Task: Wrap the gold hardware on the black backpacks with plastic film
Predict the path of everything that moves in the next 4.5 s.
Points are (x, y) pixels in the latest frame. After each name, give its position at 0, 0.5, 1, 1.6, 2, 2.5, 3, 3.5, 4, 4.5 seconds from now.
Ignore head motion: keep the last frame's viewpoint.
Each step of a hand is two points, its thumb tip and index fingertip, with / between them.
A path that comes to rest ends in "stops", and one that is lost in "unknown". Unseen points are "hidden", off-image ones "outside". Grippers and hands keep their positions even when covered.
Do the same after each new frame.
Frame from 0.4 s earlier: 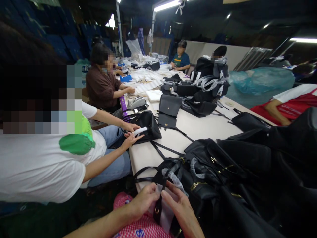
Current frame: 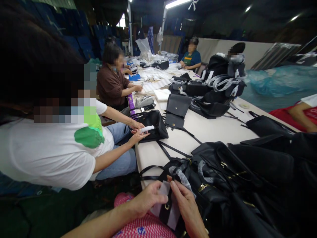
translucent plastic film piece: (166, 204) (167, 205) (170, 202) (171, 200) (170, 200) (171, 197) (171, 202) (181, 198) (189, 193) (184, 191)
black backpack with gold hardware: (211, 204) (212, 202) (214, 201) (217, 204) (217, 204) (217, 204) (217, 208) (222, 212) stops
left hand: (169, 201)/(167, 193) (165, 209)/(166, 194) (168, 208)/(167, 192) (167, 196)/(166, 196) (164, 196)/(166, 202) (163, 198)/(165, 202) (172, 190)/(168, 195) (182, 188)/(178, 189) (183, 186)/(183, 186) (181, 185)/(179, 182)
right hand: (171, 181)/(166, 178) (168, 185)/(173, 196) (172, 184)/(170, 183) (178, 183)/(175, 183) (173, 184)/(176, 186) (174, 182)/(174, 177) (175, 188)/(178, 195) (195, 189)/(183, 181) (183, 198)/(185, 197) (189, 201)/(188, 193)

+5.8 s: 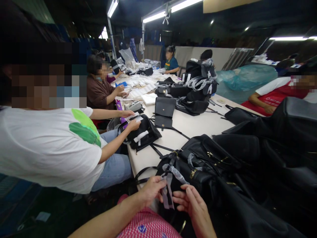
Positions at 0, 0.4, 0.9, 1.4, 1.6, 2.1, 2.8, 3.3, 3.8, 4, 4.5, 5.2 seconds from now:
translucent plastic film piece: (167, 192) (166, 199) (169, 202) (167, 200) (167, 201) (166, 199) (162, 193) (164, 187) (162, 186) (163, 184) (164, 187) (170, 186)
black backpack with gold hardware: (204, 194) (203, 195) (204, 195) (203, 195) (203, 195) (203, 195) (203, 195) (203, 195) (203, 196) (203, 196) (204, 198) (218, 219)
left hand: (170, 180)/(169, 187) (173, 190)/(172, 193) (170, 198)/(175, 197) (169, 193)/(169, 190) (167, 193)/(166, 191) (169, 196)/(165, 184) (162, 188)/(161, 185) (161, 187)/(167, 185) (163, 186)/(166, 184) (163, 186)/(162, 186) (166, 187)/(163, 190) (173, 181)/(172, 178)
right hand: (185, 188)/(180, 189) (168, 190)/(165, 186) (166, 186)/(165, 188) (171, 187)/(166, 187) (167, 189)/(168, 195) (167, 182)/(167, 187) (167, 183)/(164, 183) (169, 180)/(166, 185) (166, 184)/(164, 188) (165, 183)/(166, 189) (167, 184)/(164, 184) (207, 224)/(201, 213)

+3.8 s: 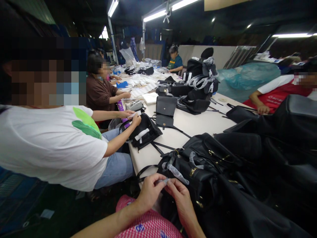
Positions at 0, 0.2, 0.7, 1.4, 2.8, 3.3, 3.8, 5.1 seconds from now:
translucent plastic film piece: (164, 182) (165, 181) (166, 184) (172, 183) (173, 179) (164, 182) (164, 179) (161, 184)
black backpack with gold hardware: (205, 192) (205, 193) (206, 195) (220, 215) (224, 224) (206, 194) (199, 185) (201, 188)
left hand: (165, 183)/(168, 181) (165, 183)/(164, 183) (168, 184)/(165, 187) (175, 178)/(174, 175) (181, 172)/(177, 171) (173, 178)/(169, 181) (163, 180)/(164, 183) (161, 182)/(157, 175)
right hand: (168, 181)/(166, 185) (167, 180)/(168, 186) (169, 180)/(166, 181) (209, 219)/(203, 209) unknown

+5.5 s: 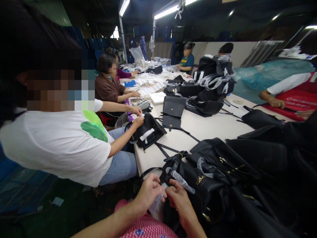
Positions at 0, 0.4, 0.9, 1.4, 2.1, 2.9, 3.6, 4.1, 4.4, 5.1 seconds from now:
translucent plastic film piece: (161, 196) (161, 196) (158, 201) (159, 203) (158, 204) (154, 201) (157, 208) (165, 201) (168, 201) (186, 215)
black backpack with gold hardware: (211, 200) (209, 200) (210, 201) (210, 202) (210, 202) (210, 203) (210, 205) (211, 207) (211, 208) outside
left hand: (164, 189)/(159, 182) (164, 191)/(159, 183) (164, 190)/(161, 186) (162, 193)/(165, 193) (160, 190)/(161, 189) (161, 190)/(162, 192) (164, 196)/(161, 191) (166, 201)/(168, 203) (170, 204)/(168, 201) (184, 220)/(187, 215)
right hand: (163, 185)/(164, 183) (167, 186)/(167, 179) (165, 185)/(169, 181) (164, 186)/(166, 183) (163, 187)/(167, 183) (167, 187)/(164, 183) (164, 187)/(167, 199) (172, 185)/(165, 185) (168, 214)/(171, 205) (191, 231)/(191, 223)

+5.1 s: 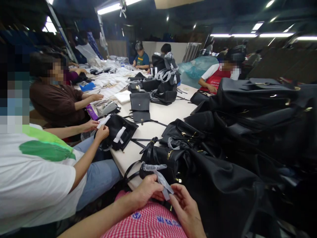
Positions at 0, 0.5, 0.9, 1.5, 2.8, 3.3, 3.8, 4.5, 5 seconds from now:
translucent plastic film piece: (164, 186) (162, 185) (163, 185) (161, 188) (158, 171) (156, 167) (156, 176) stops
black backpack with gold hardware: (193, 184) (188, 179) (190, 181) (192, 183) (188, 179) (187, 177) (188, 180) (183, 170) (184, 171)
left hand: (164, 190)/(166, 186) (164, 188)/(164, 183) (165, 191)/(165, 184) (166, 194)/(163, 185) (160, 178)/(157, 174) (160, 175)/(157, 171) (155, 182)/(158, 181) (154, 177)/(156, 185) (154, 176)/(156, 182)
right hand: (169, 194)/(169, 189) (166, 194)/(164, 197) (166, 198)/(162, 196) (163, 183)/(159, 183) unknown

